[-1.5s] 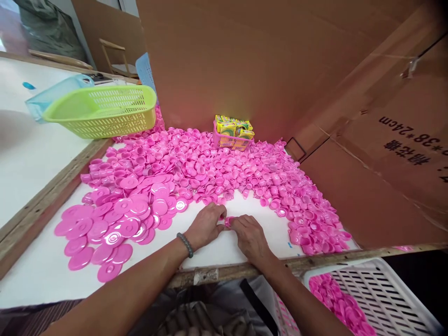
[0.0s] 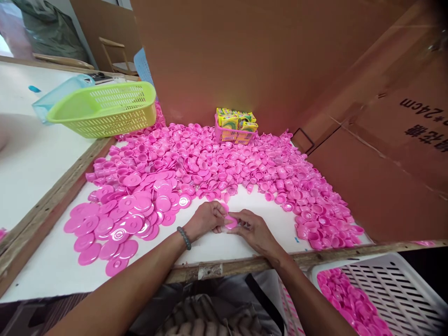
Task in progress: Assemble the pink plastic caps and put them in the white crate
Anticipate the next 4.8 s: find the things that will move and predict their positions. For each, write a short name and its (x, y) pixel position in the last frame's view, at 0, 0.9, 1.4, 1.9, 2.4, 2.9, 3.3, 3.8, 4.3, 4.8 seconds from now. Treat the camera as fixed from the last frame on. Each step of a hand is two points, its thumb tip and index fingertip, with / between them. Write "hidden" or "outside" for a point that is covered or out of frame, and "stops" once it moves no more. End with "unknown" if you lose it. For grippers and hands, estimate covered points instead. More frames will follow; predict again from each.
left hand: (236, 224)/(225, 215) (236, 219)/(227, 216) (236, 221)/(227, 218) (226, 215)/(224, 209) (226, 213)/(223, 207) (226, 215)/(224, 206) (225, 213)/(224, 206) (225, 215)/(227, 206) (230, 210)/(221, 207) (230, 210)/(221, 205)
right hand: (230, 229)/(228, 217) (232, 226)/(229, 218) (230, 232)/(229, 218) (326, 256)/(327, 246) (230, 197)/(228, 200) (233, 209)/(225, 208) (232, 214)/(222, 212) (233, 211)/(225, 209) (229, 218)/(224, 205) (226, 218)/(223, 211)

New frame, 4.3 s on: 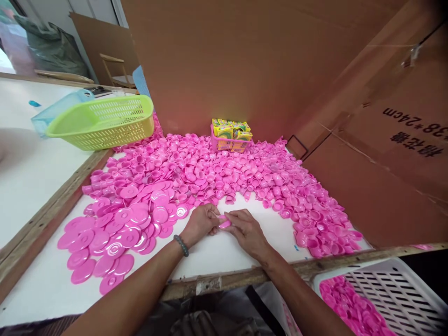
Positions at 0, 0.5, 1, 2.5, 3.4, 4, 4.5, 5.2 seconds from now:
pink plastic disc cap: (225, 223) (224, 224) (224, 220) (225, 227) (227, 228) (229, 232) (227, 234) (243, 245)
left hand: (228, 219)/(219, 217) (229, 219)/(219, 214) (226, 217)/(223, 215) (229, 225)/(218, 221) (228, 227)/(220, 219) (228, 233)/(222, 224) (228, 232)/(221, 224) (231, 229)/(226, 227)
right hand: (228, 227)/(222, 215) (224, 228)/(222, 221) (226, 226)/(225, 219) (223, 231)/(224, 226) (222, 233)/(223, 228) (225, 237)/(226, 230) (222, 240)/(227, 232) (244, 244)/(245, 246)

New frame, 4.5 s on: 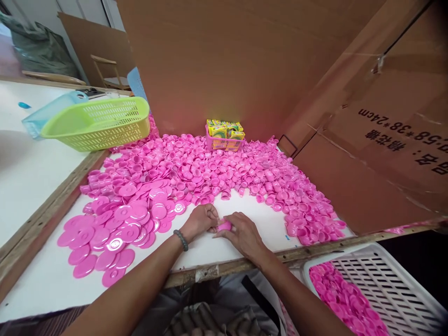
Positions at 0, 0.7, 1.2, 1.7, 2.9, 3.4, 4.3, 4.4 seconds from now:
pink plastic disc cap: (224, 226) (239, 235) hidden hidden hidden hidden hidden hidden
pink plastic disc cap: hidden hidden hidden (215, 205) (234, 226) (236, 227) (231, 224) (231, 223)
small pink plastic piece: hidden hidden hidden hidden (221, 215) (240, 216) stops
left hand: (225, 224)/(218, 217) (228, 221)/(223, 219) (217, 211)/(215, 207) (213, 211)/(213, 204) (223, 209)/(223, 213) (238, 220)/(234, 212) (230, 228)/(234, 217) (230, 228)/(234, 217)
right hand: (219, 231)/(224, 225) (240, 234)/(241, 236) (349, 275)/(353, 267) (259, 202)/(259, 196) (261, 212)/(256, 213) (260, 214)/(253, 215) (243, 229)/(236, 234) (242, 229)/(236, 235)

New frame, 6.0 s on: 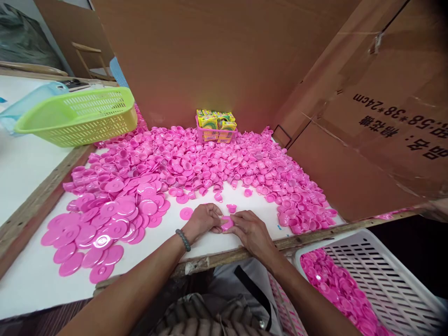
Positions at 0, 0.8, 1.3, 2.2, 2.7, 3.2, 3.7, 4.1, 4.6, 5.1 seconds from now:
pink plastic disc cap: (227, 223) (228, 222) (227, 222) (245, 226) hidden hidden hidden hidden hidden hidden
left hand: (228, 223)/(222, 216) (230, 222)/(221, 217) (228, 220)/(222, 216) (225, 214)/(220, 214) (221, 218)/(218, 208) (222, 216)/(221, 208) (222, 216)/(222, 205) (223, 216)/(222, 210) (226, 211)/(218, 208) (223, 213)/(215, 213)
right hand: (230, 227)/(225, 224) (225, 225)/(225, 219) (229, 224)/(225, 219) (250, 225)/(250, 224) (282, 230)/(278, 223) (231, 212)/(227, 216) (229, 216)/(224, 219) (229, 210)/(225, 213) (223, 218)/(220, 208) (221, 217)/(224, 217)

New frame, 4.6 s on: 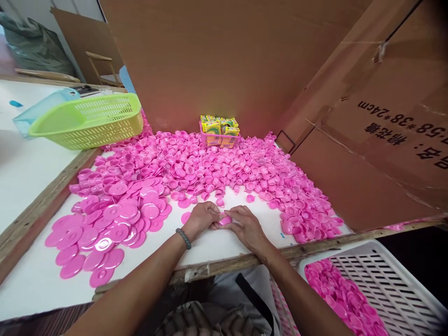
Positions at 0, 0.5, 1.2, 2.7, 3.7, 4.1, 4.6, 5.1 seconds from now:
pink plastic disc cap: (186, 217) (186, 217) (186, 217) (186, 217) (205, 219) (213, 220) (214, 215) (217, 211)
left hand: (228, 216)/(220, 213) (226, 218)/(217, 218) (230, 221)/(224, 216) (231, 221)/(221, 218) (203, 214)/(190, 205) (220, 226)/(215, 210) (217, 221)/(215, 210) (218, 215)/(217, 208)
right hand: (226, 224)/(222, 213) (223, 222)/(226, 223) (228, 227)/(226, 217) (228, 228)/(228, 223) (357, 273)/(360, 269) (238, 206)/(240, 206) (224, 202)/(225, 204) (225, 209)/(221, 212)

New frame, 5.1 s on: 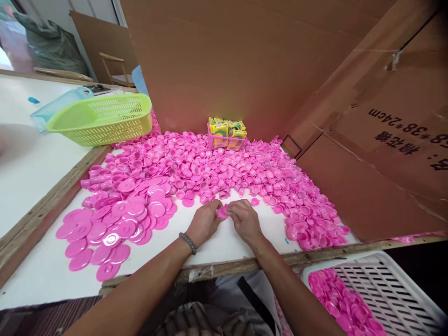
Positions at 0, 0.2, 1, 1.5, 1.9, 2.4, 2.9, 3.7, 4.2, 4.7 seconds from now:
pink plastic disc cap: (223, 213) (222, 213) (226, 220) (223, 218) (224, 218) (231, 218) (232, 222) (232, 224) (235, 225) (414, 325)
left hand: (223, 217)/(223, 210) (223, 217)/(223, 209) (227, 215)/(224, 213) (227, 214)/(216, 211) (226, 215)/(218, 213) (231, 220)/(225, 215) (234, 219)/(224, 216) (234, 221)/(226, 215) (235, 220)/(227, 215) (209, 201)/(203, 192)
right hand: (230, 211)/(226, 215) (229, 214)/(224, 219) (230, 209)/(229, 206) (222, 222)/(220, 212) (221, 224)/(220, 209) (230, 222)/(229, 214) (230, 222)/(232, 223) (230, 226)/(227, 220) (232, 226)/(233, 223) (380, 290)/(383, 283)

